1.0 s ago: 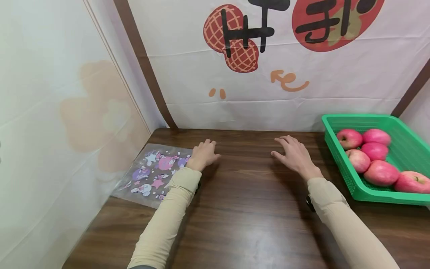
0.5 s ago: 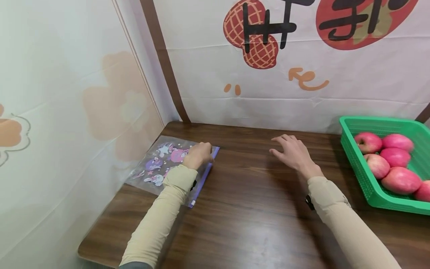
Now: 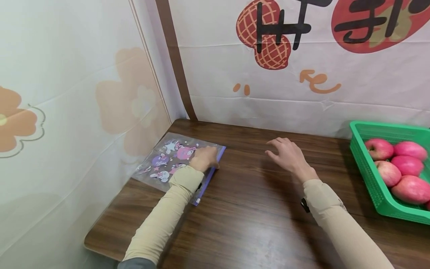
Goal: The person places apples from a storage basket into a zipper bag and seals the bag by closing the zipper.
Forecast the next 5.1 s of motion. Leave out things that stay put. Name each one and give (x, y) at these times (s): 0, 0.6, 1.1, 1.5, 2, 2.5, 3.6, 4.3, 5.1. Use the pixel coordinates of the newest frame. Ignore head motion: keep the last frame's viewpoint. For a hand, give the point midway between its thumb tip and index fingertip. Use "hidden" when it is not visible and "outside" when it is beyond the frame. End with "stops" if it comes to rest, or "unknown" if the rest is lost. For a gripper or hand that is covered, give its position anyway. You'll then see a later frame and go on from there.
clear cartoon-print zipper bag: (176, 166) (177, 166) (188, 160) (204, 153) (215, 151) (232, 149) (242, 140) (249, 143) (254, 145)
left hand: (207, 163) (207, 163) (213, 152) (224, 142) (233, 141) (230, 127) (231, 112) (237, 114) (247, 123)
right hand: (257, 148) (253, 150) (243, 153) (237, 147) (239, 145) (247, 150) (269, 143) (275, 149) (308, 143)

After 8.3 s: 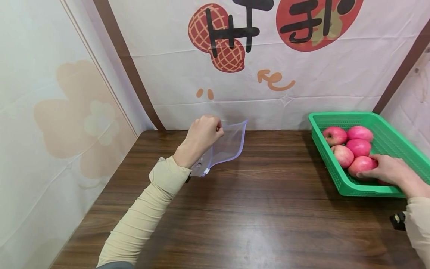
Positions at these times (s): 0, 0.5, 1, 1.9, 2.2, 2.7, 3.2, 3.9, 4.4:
clear cartoon-print zipper bag: (218, 150) (217, 151) (218, 151) (224, 153) (224, 153) (227, 154) (227, 154) (229, 160) (227, 169)
red apple: (362, 167) (366, 159) (371, 144) (342, 121) (327, 118) (298, 119) (278, 121) (262, 130) (258, 131)
left hand: (209, 131) (209, 131) (211, 130) (216, 135) (216, 134) (219, 135) (219, 133) (226, 135) (229, 134)
right hand: (354, 166) (360, 159) (367, 144) (338, 123) (323, 121) (293, 121) (270, 123) (254, 132) (251, 134)

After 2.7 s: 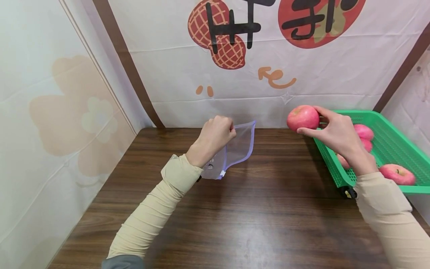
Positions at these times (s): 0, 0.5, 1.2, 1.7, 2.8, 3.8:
clear cartoon-print zipper bag: (227, 153) (228, 153) (230, 159) (227, 168) (235, 168) (229, 167)
red apple: (303, 120) (281, 121) (265, 129) (261, 131) (226, 172) (211, 180)
left hand: (219, 133) (219, 131) (226, 134) (230, 133) (232, 127) (228, 128)
right hand: (294, 120) (271, 122) (255, 131) (251, 132) (254, 126) (334, 132)

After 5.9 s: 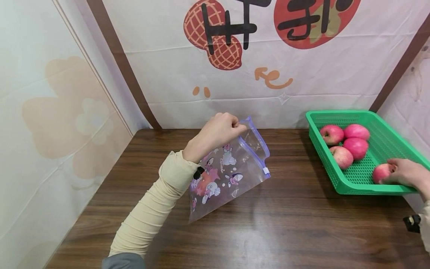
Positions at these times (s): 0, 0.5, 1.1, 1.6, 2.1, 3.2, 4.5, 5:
red apple: hidden hidden (381, 158) (366, 144) (340, 133) (288, 123) (251, 131) (245, 130)

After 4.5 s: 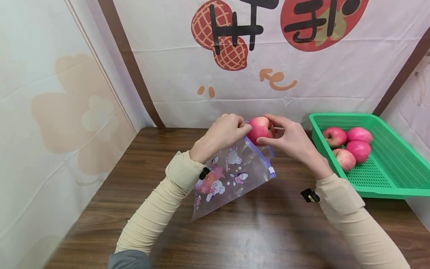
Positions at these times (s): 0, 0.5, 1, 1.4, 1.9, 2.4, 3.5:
red apple: (260, 131) (254, 130) (226, 184) (233, 175) stops
left hand: (232, 130) (232, 129) (224, 127) (228, 130) (230, 131) (228, 131) (226, 132)
right hand: (251, 128) (246, 128) (271, 123) (292, 122) (315, 126) (324, 130) (328, 144)

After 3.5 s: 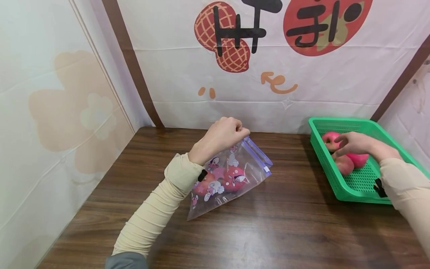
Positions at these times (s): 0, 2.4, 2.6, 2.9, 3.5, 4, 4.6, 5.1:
pale pink-red apple: (343, 165) hidden (340, 152) (341, 147) (344, 140) (339, 138) (327, 134) (307, 132)

